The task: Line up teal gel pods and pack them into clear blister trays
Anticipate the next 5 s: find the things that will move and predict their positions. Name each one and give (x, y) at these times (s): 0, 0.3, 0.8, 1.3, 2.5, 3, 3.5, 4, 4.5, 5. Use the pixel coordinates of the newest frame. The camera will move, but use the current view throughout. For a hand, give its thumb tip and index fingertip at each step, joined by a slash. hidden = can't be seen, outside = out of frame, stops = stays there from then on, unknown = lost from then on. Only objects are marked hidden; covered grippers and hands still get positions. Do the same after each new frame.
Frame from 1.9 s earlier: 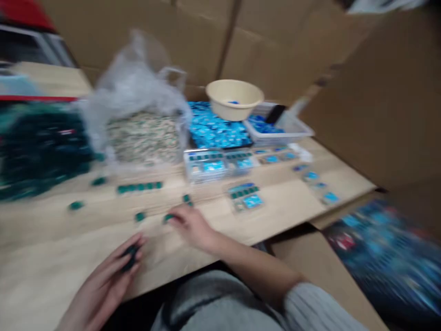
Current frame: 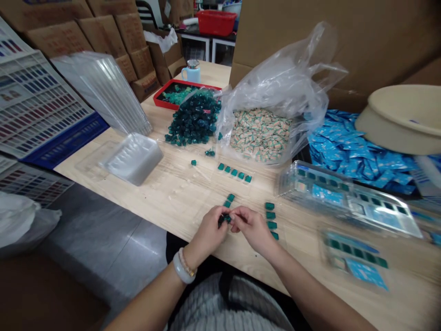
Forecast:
teal gel pod: (227, 218) (227, 217) (234, 217) (222, 205) (216, 208) stops
teal gel pod: (220, 221) (213, 220) (202, 218) (209, 220) (211, 215) (205, 208) (221, 196) (224, 191) (215, 213) (214, 218)
left hand: (226, 221)/(234, 214) (227, 214)/(229, 217) (210, 221)/(213, 214) (207, 226)/(218, 218) (211, 214)/(216, 206) (206, 204)/(209, 203) (224, 192)/(225, 198) (229, 188)/(230, 193) (205, 222)/(210, 210) (212, 225)/(219, 209)
right hand: (232, 215)/(230, 218) (234, 220)/(231, 212) (234, 222)/(232, 219) (218, 209)/(221, 208) (229, 211)/(228, 212) (262, 161)/(261, 164) (279, 163)/(279, 168) (323, 170)/(314, 160) (219, 219)/(212, 215) (230, 220)/(224, 213)

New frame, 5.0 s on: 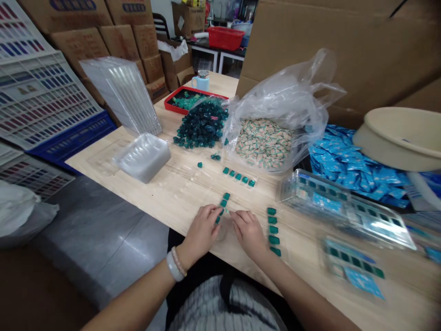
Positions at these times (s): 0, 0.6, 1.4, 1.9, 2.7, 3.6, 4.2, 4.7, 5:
teal gel pod: (200, 165) (200, 166) (187, 186) (198, 212) (211, 229) (225, 233) (211, 239) (198, 224) (206, 228)
teal gel pod: (214, 156) (214, 156) (212, 158) (213, 176) (214, 227) (231, 231) (218, 238) (209, 224) (209, 223)
left hand: (217, 225)/(224, 210) (209, 181)/(210, 173) (184, 181)/(191, 178) (191, 210)/(201, 205) (210, 229)/(213, 223) (231, 230)/(234, 235) (215, 240)/(221, 240) (194, 224)/(201, 219) (195, 231)/(208, 222)
right hand: (234, 222)/(228, 215) (236, 206)/(232, 207) (214, 158)/(213, 158) (218, 158)/(214, 159) (217, 231)/(210, 223) (235, 231)/(228, 226) (218, 246)/(216, 237) (208, 226)/(206, 222) (219, 232)/(213, 226)

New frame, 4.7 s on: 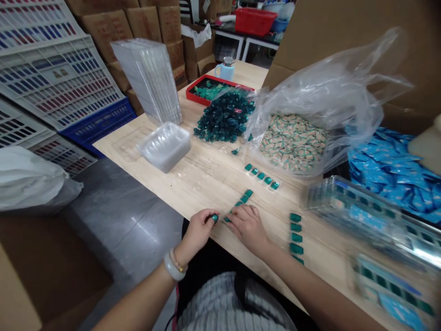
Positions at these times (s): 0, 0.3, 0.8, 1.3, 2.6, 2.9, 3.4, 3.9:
teal gel pod: (214, 218) (223, 224) (218, 227) (220, 229) (194, 186) (205, 160) (218, 159) (216, 164)
left hand: (214, 218)/(220, 214) (215, 226)/(229, 219) (215, 231)/(225, 228) (217, 228)/(224, 228) (192, 182)/(197, 185) (200, 155)/(200, 157) (204, 176)/(208, 171) (207, 189)/(200, 169)
right hand: (227, 222)/(225, 218) (240, 230)/(233, 223) (232, 235)/(232, 238) (243, 227)/(241, 232) (244, 14)/(246, 45) (205, 141)/(198, 141) (215, 157)/(214, 155) (216, 162)/(212, 163)

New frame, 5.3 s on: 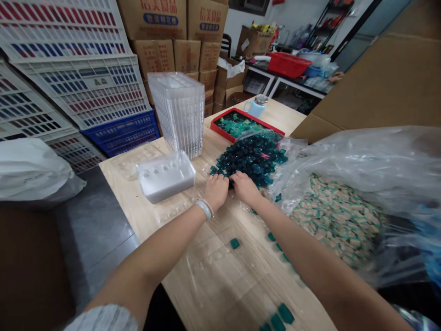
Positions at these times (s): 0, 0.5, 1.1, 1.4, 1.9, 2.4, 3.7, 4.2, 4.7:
teal gel pod: hidden (230, 184) (239, 182) (238, 212) (232, 234) (225, 258) (218, 263) (224, 259) (230, 255)
teal gel pod: hidden hidden hidden hidden (209, 252) hidden hidden (218, 260) (221, 260)
left hand: (226, 182)/(228, 184) (224, 181)/(229, 179) (241, 185)/(241, 184) (243, 208)/(239, 215) (213, 256)/(218, 249) (231, 261)/(231, 255) (209, 278)/(215, 266) (206, 280)/(214, 260) (231, 246)/(229, 246)
right hand: (235, 183)/(230, 181) (235, 186)/(233, 183) (242, 179)/(243, 182) (239, 210)/(239, 205) (230, 255)/(229, 252) (231, 261)/(227, 259) (224, 267)/(216, 262) (220, 266)/(215, 259) (256, 218)/(250, 215)

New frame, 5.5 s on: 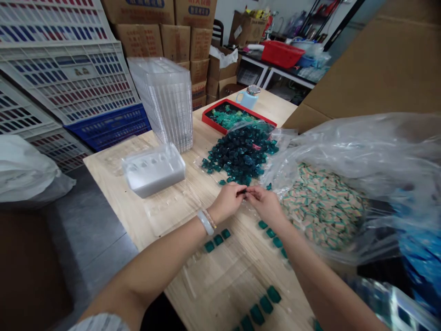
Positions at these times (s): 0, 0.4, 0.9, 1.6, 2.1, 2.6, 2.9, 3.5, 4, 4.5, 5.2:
teal gel pod: (244, 193) (240, 199) (245, 202) (204, 250) (198, 256) (203, 258) stops
teal gel pod: (269, 187) (269, 187) (269, 187) (269, 187) (269, 187) (269, 192) (271, 191) (246, 209) (197, 247) (192, 263) (192, 263)
left hand: (243, 194)/(251, 190) (237, 201)/(247, 195) (241, 201)/(248, 193) (196, 253)/(201, 237) (192, 268)/(198, 243) (208, 262)/(211, 246) (265, 199)/(267, 197) (245, 214)/(250, 209) (196, 251)/(198, 262) (184, 286)/(184, 269) (222, 185)/(220, 185)
right hand: (247, 195)/(244, 192) (242, 200)/(238, 198) (244, 204)/(241, 200) (206, 252)/(203, 249) (199, 266)/(197, 261) (274, 193)/(269, 190) (272, 195)/(270, 192) (248, 214)/(251, 215) (201, 257)/(196, 251) (193, 272)/(187, 266) (233, 182)/(228, 181)

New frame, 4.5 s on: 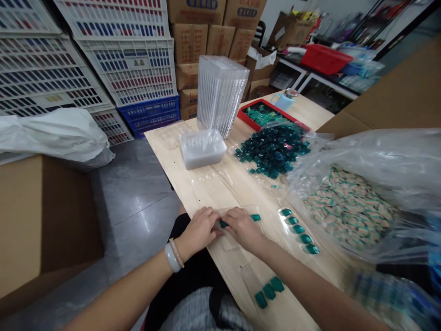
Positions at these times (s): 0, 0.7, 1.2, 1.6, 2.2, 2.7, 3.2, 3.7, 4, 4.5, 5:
teal gel pod: hidden (260, 168) (264, 170) (263, 177) (240, 180) (236, 186) (221, 173) (226, 174) stops
teal gel pod: hidden hidden (258, 167) (249, 173) hidden hidden (213, 181) (216, 183) (217, 181) (242, 182) (232, 186)
left hand: (221, 234)/(221, 223) (256, 167)/(253, 168) (262, 170)/(260, 170) (255, 174)/(252, 176) (240, 177)/(240, 181) (238, 184)/(236, 191) (213, 183)/(213, 179) (218, 181)/(217, 181) (218, 180)/(216, 184) (243, 177)/(241, 182) (233, 182)/(232, 191)
right hand: (227, 228)/(221, 223) (264, 168)/(259, 168) (268, 171)/(262, 166) (264, 176)/(262, 175) (243, 181)/(239, 176) (238, 188)/(235, 182) (222, 174)/(220, 175) (227, 178)/(226, 181) (245, 177)/(243, 180) (263, 182)/(258, 179) (233, 191)/(230, 185)

